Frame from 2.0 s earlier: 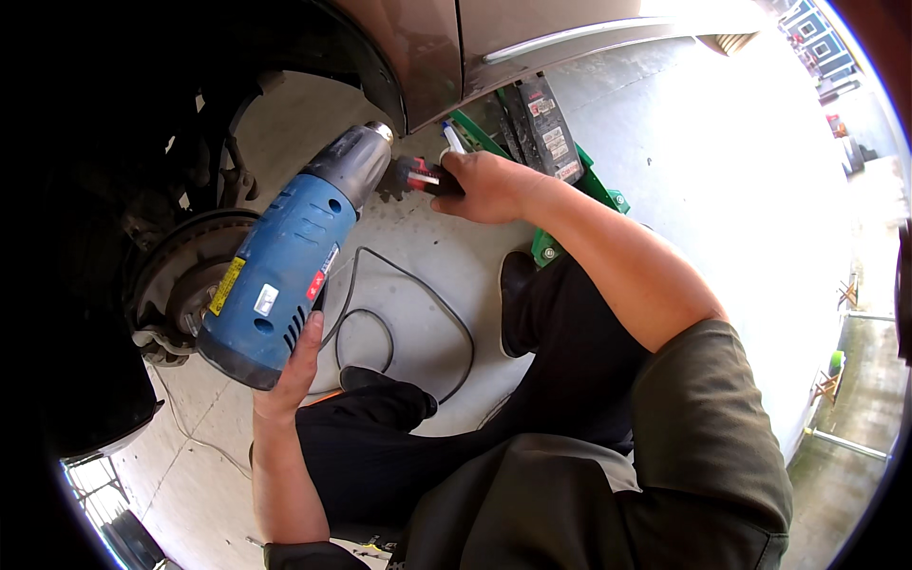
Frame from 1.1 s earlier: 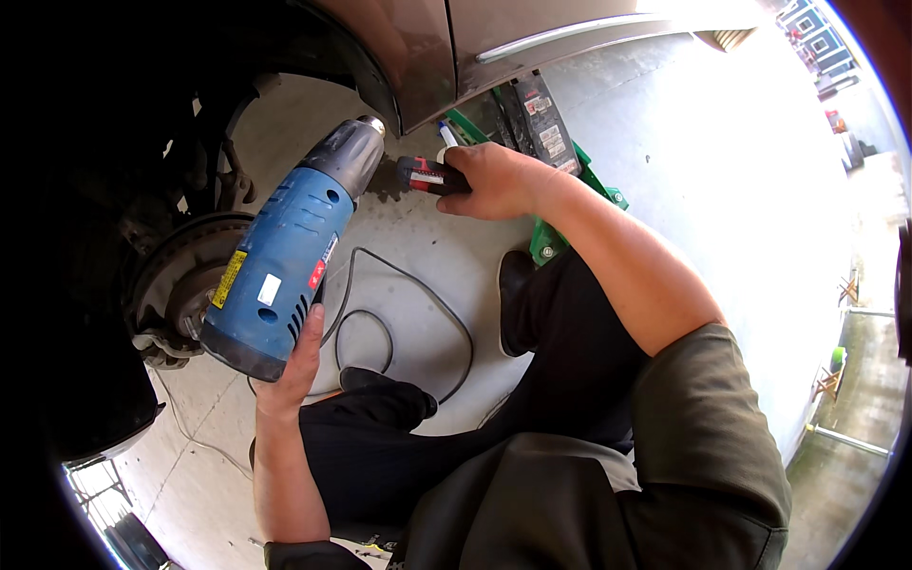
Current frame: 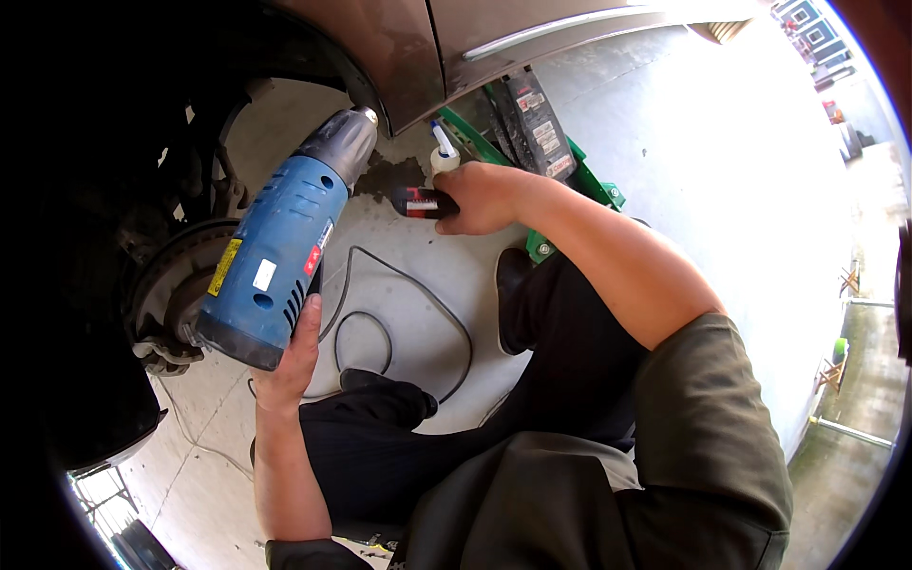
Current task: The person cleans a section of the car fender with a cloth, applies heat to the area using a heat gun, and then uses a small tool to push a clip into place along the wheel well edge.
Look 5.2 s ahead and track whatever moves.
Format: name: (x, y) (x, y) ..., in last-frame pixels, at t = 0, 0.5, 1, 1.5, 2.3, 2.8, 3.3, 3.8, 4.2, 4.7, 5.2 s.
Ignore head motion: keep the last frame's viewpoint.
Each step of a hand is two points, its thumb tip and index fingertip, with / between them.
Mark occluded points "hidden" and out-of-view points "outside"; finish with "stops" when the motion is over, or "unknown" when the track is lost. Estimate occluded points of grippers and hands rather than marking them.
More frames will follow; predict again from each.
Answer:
blue corded heat gun: (285, 237) (276, 234) (279, 231) (265, 236) (305, 312) (297, 305) (299, 323) (294, 317) (291, 302) (285, 310) (288, 310)
red and black utility knife: (426, 202) (426, 205) (426, 208) (428, 241) (462, 278) stops
white spray bottle with blue nozzle: (445, 155) (445, 155) (445, 155) (445, 155) (445, 155) (425, 157) (403, 200) (358, 223) (258, 477) (280, 470) (259, 457)
left hand: (315, 303)/(288, 282) (312, 299)/(284, 278) (312, 297)/(287, 279) (302, 302)/(286, 290) (323, 360)/(318, 359) (312, 349)/(311, 355) (311, 368)/(308, 373) (308, 355)/(304, 364) (303, 341)/(299, 350) stops
right hand: (443, 230)/(452, 203) (444, 231)/(450, 202) (443, 233)/(449, 206) (449, 265)/(450, 237) (454, 189)/(481, 156) (433, 194)/(429, 158) (394, 241)/(384, 230) (395, 236)/(400, 202) (348, 271)/(369, 230) (363, 298)/(372, 272) (346, 262)/(358, 232)

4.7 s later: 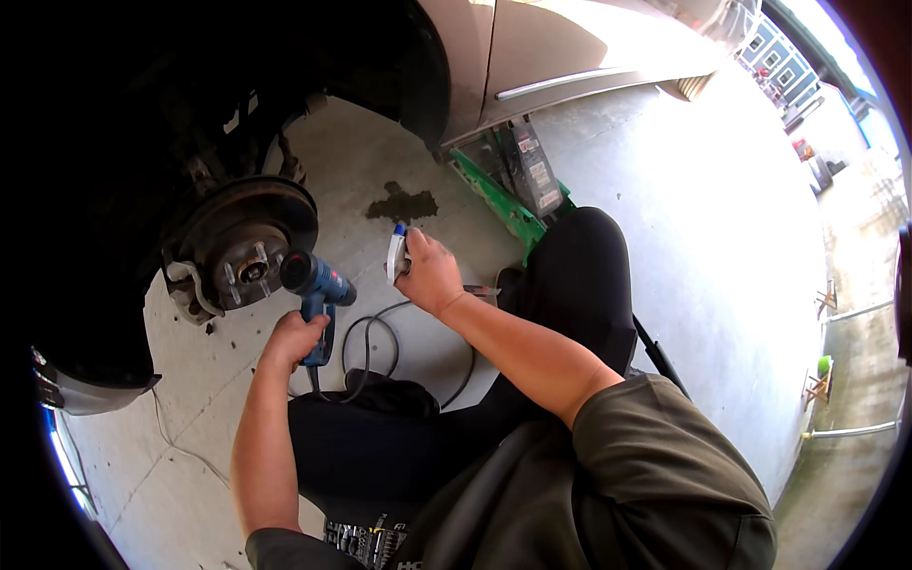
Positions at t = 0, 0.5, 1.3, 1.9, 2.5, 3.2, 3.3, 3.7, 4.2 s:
blue corded heat gun: (318, 284) (318, 286) (336, 257) (331, 246) (298, 198) (353, 200) (358, 201) stops
white spray bottle with blue nozzle: (398, 256) (400, 219) (471, 158) (505, 131) (507, 133) (508, 134) (512, 134) (526, 133) (517, 137)
left hand: (325, 316)/(315, 331) (325, 318)/(316, 333) (338, 299)/(331, 306) (333, 287)/(333, 295) (328, 245)/(325, 240) (372, 248)/(367, 245) (375, 248)/(370, 245) (377, 244)/(368, 239) (373, 242)/(368, 238)
right hand: (399, 269)/(411, 247) (393, 234)/(408, 210) (413, 214)/(432, 180) (416, 213)/(434, 179) (425, 230)/(443, 201) (428, 235)/(443, 206) (429, 235)/(445, 206) (448, 233)/(448, 202) (438, 236)/(446, 204)

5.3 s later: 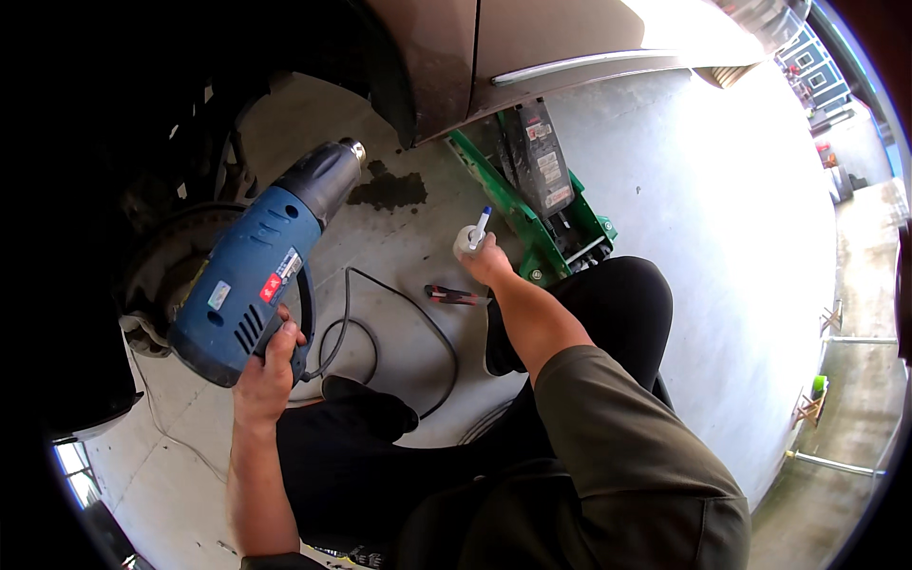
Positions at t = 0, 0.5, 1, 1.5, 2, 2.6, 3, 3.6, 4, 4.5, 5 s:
blue corded heat gun: (261, 264) (258, 274) (220, 275) (218, 266) (244, 251) (263, 239) (262, 232) (267, 230) (277, 219) (285, 209) (291, 206)
red and black utility knife: (455, 296) (439, 298) (395, 266) (405, 176) (412, 168) (419, 158) (422, 155) (423, 153) (423, 159) (420, 161) (417, 176)
left hand: (283, 324)/(286, 314) (275, 339)/(274, 326) (239, 329)/(240, 319) (244, 330)/(242, 314) (267, 317)/(266, 303) (281, 303)/(281, 294) (282, 299)/(282, 288) (285, 298)/(285, 288) (292, 289)/(290, 279) (298, 278)/(294, 268) (303, 274)/(299, 270)
right hand: (462, 257)/(493, 232) (453, 310)/(453, 295) (425, 282)/(434, 276) (390, 214)/(407, 207) (387, 203)/(407, 198) (390, 193)/(409, 193) (391, 192)/(405, 190) (389, 190)/(410, 191) (390, 194)/(412, 195) (391, 202)/(413, 198) (394, 211)/(412, 204)

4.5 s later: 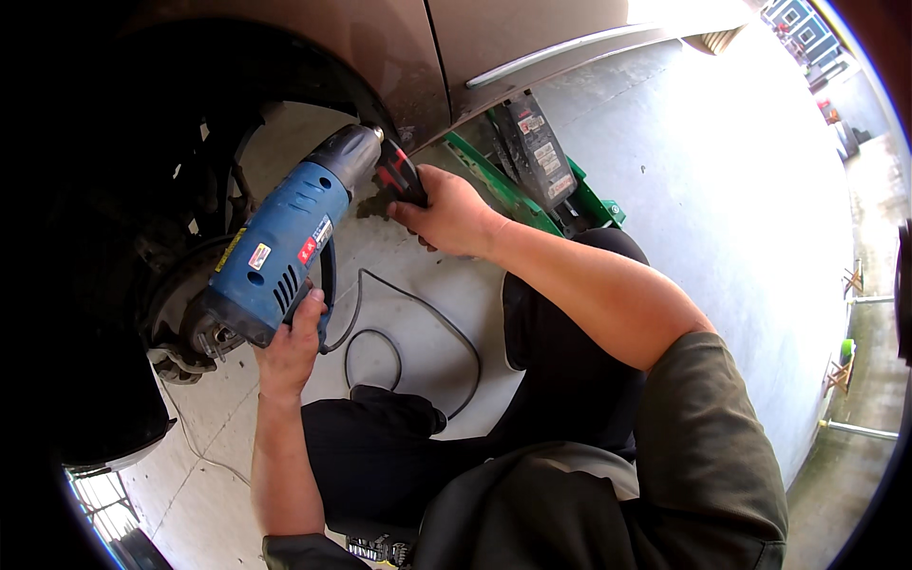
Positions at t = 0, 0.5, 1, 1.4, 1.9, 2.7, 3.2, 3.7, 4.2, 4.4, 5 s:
blue corded heat gun: (292, 231) (297, 229) (289, 229) (260, 253) (274, 253) (277, 252) (282, 253) (283, 254) (286, 252) (288, 251) (344, 279)
red and black utility knife: (402, 174) (402, 188) (406, 180) (404, 165) (402, 163) (405, 152) stops
left hand: (312, 293)/(307, 285) (315, 289)/(312, 286) (305, 294)/(300, 285) (287, 305)/(285, 299) (298, 307)/(298, 306) (301, 305)/(298, 307) (305, 304)/(301, 302) (307, 305)/(303, 304) (313, 306)/(314, 304) (312, 307)/(310, 287) (360, 315)/(353, 307)
right hand: (391, 212)/(412, 206) (395, 221)/(413, 211) (404, 221)/(414, 204) (392, 205)/(411, 198) (388, 200)/(410, 201) (410, 171)/(427, 181) (418, 159)/(430, 184) stops

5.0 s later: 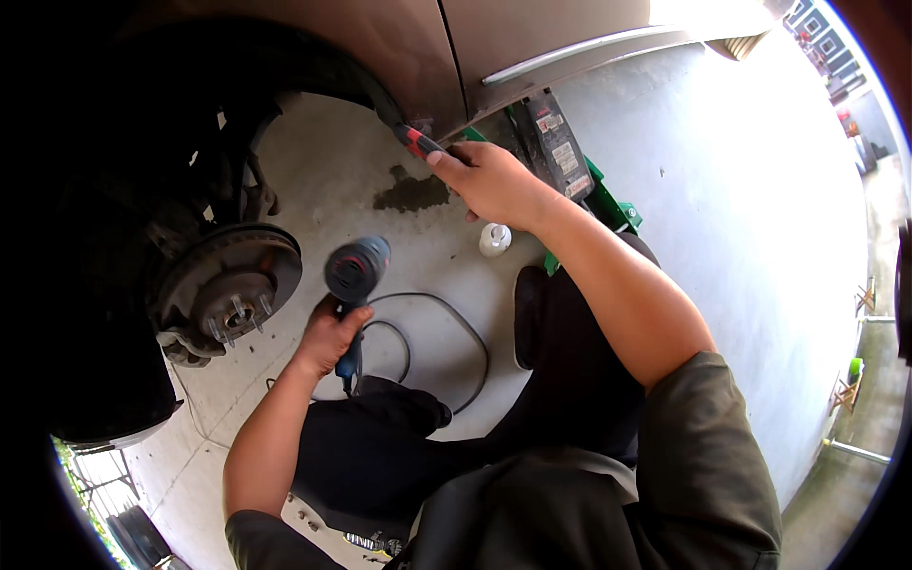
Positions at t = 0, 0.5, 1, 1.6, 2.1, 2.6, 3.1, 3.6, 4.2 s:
blue corded heat gun: (356, 271) (387, 269) (382, 262) (382, 264) (398, 232) (377, 323) stops
red and black utility knife: (425, 145) (427, 146) (425, 147) (425, 151) (423, 150) (427, 150) (428, 142) (442, 141) (440, 139)
white spray bottle with blue nozzle: (494, 239) (494, 239) (494, 239) (494, 239) (494, 239) (437, 257) (364, 283) (380, 278) (379, 280)
left hand: (369, 309)/(362, 300) (390, 301)/(369, 291) (382, 297)/(365, 279) (388, 295)/(371, 279) (505, 236)/(485, 208) (514, 222)/(493, 199) (374, 247)/(377, 227) (361, 249)/(371, 223) (359, 252)/(370, 225)
right hand: (429, 158)/(448, 179) (436, 158)/(455, 179) (435, 158)/(459, 180) (435, 163)/(457, 183) (436, 166)/(463, 184) (443, 164)/(464, 181) (441, 152)/(460, 173) (445, 146)/(473, 170) (446, 147)/(464, 168)

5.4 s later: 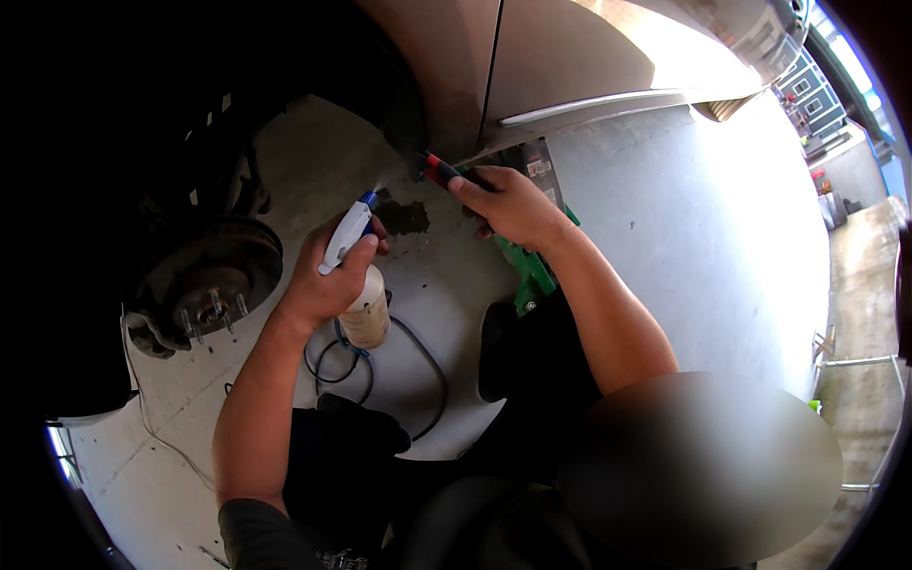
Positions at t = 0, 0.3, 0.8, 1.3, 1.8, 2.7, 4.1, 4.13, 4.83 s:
white spray bottle with blue nozzle: (363, 292) (367, 285) (372, 267) (379, 260) (381, 270) (370, 271) (402, 280) (403, 280) (423, 254)
left hand: (371, 242)/(381, 233) (369, 233)/(378, 228) (378, 199)/(389, 201) (389, 195)/(397, 198) (387, 202)/(393, 207) (387, 207)/(394, 210) (444, 246)/(438, 227) (444, 245)/(438, 226) (435, 237)/(433, 207)

